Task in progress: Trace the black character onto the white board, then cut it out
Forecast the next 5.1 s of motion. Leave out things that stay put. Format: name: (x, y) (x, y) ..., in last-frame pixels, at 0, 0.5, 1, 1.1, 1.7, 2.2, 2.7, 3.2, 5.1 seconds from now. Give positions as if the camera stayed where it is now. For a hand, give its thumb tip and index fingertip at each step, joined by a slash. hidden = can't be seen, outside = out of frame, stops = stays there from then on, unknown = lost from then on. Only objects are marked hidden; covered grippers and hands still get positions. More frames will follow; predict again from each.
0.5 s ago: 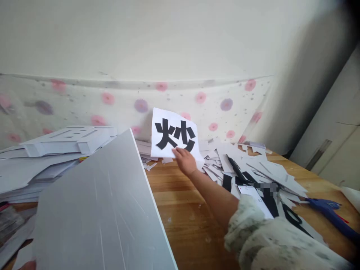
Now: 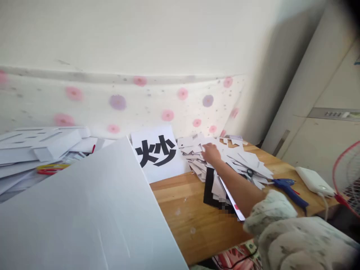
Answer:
white foam board: hidden (144, 225) (163, 232) (159, 233) (134, 223) (121, 219) (138, 219) (136, 216) (134, 257)
black utility knife: (217, 156) (218, 150) (194, 207) (207, 220) (249, 259) outside (237, 266) (231, 262) (245, 240)
right hand: (198, 153)/(199, 148) (215, 148)/(217, 138) (199, 184)/(196, 169) (195, 195)/(198, 175) (223, 227)/(219, 213) (206, 259)/(202, 237) (207, 239)/(206, 223) (202, 240)/(203, 224) (222, 221)/(216, 211)

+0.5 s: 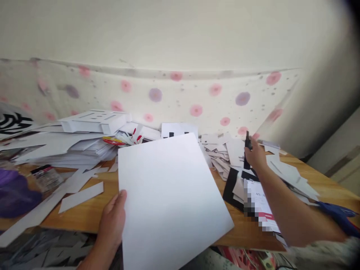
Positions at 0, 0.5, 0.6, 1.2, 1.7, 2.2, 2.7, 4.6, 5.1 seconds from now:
white foam board: (168, 197) (183, 207) (179, 206) (161, 192) (155, 183) (166, 189) (164, 186) (160, 215) (173, 223)
black utility knife: (247, 150) (219, 190) (231, 204) (270, 253) (250, 266) (253, 257) (246, 254) (267, 238) (267, 215)
left hand: (127, 186)/(130, 190) (142, 196)/(148, 196) (138, 196)/(144, 197) (118, 200)/(124, 200) (135, 205)/(134, 199) (167, 228)/(161, 220) (169, 223)/(163, 215) unknown
right hand: (244, 148)/(248, 138) (225, 174)/(223, 161) (220, 183)/(224, 166) (244, 219)/(241, 207) (223, 238)/(220, 221) (224, 225)/(224, 212) (218, 225)/(221, 213) (242, 215)/(238, 205) (247, 198)/(242, 186)

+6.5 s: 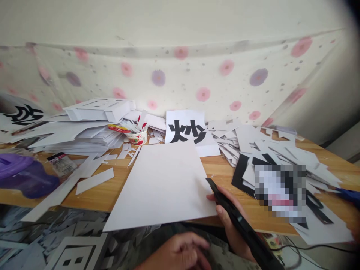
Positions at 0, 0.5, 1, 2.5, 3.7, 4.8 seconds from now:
white foam board: (163, 184) (175, 185) (173, 184) (170, 186) stops
black utility knife: (242, 225) (259, 229) (279, 235) (230, 174) (227, 177) (234, 184)
left hand: (197, 252)/(211, 252) (188, 225)/(195, 209) (188, 227)/(195, 207) (191, 166)/(199, 167) (193, 165)/(201, 163) (193, 165)/(201, 163)
right hand: (216, 208)/(218, 189) (230, 209)/(228, 192) (233, 209)/(234, 198) (211, 169)/(211, 163) (211, 171)/(208, 165) (216, 177)/(211, 170)

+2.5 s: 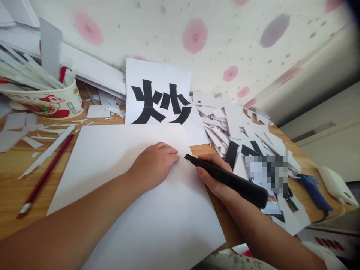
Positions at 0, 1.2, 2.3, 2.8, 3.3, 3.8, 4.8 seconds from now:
black utility knife: (228, 180) (227, 189) (239, 203) (245, 216) (258, 230) (265, 245) outside
left hand: (166, 161)/(178, 162) (169, 160)/(180, 155) (170, 159)/(181, 155) (170, 159)/(181, 154) (169, 159)/(180, 154) (169, 158)/(179, 153) (172, 159)/(177, 151)
right hand: (198, 169)/(198, 160) (200, 175)/(197, 166) (208, 186)/(204, 177) (213, 195)/(207, 185) (222, 206)/(215, 193) (229, 215)/(222, 204) (247, 255)/(254, 246)

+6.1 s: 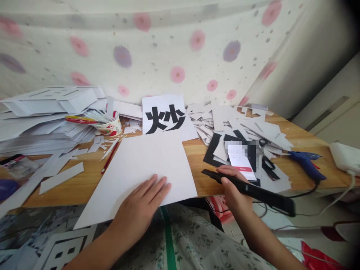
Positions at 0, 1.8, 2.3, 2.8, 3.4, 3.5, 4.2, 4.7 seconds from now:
white foam board: (145, 173) (133, 157) (135, 157) (155, 152) (163, 152) stops
black utility knife: (250, 191) (181, 222) (227, 193) (223, 192) (179, 156) (177, 157) (179, 164) (181, 172)
right hand: (223, 178)/(220, 174) (147, 211)/(161, 208) (207, 206)/(199, 207) (214, 197)/(204, 201) (163, 164)/(161, 161) (159, 164)/(158, 163) (161, 170)/(157, 166) (163, 174)/(158, 172)

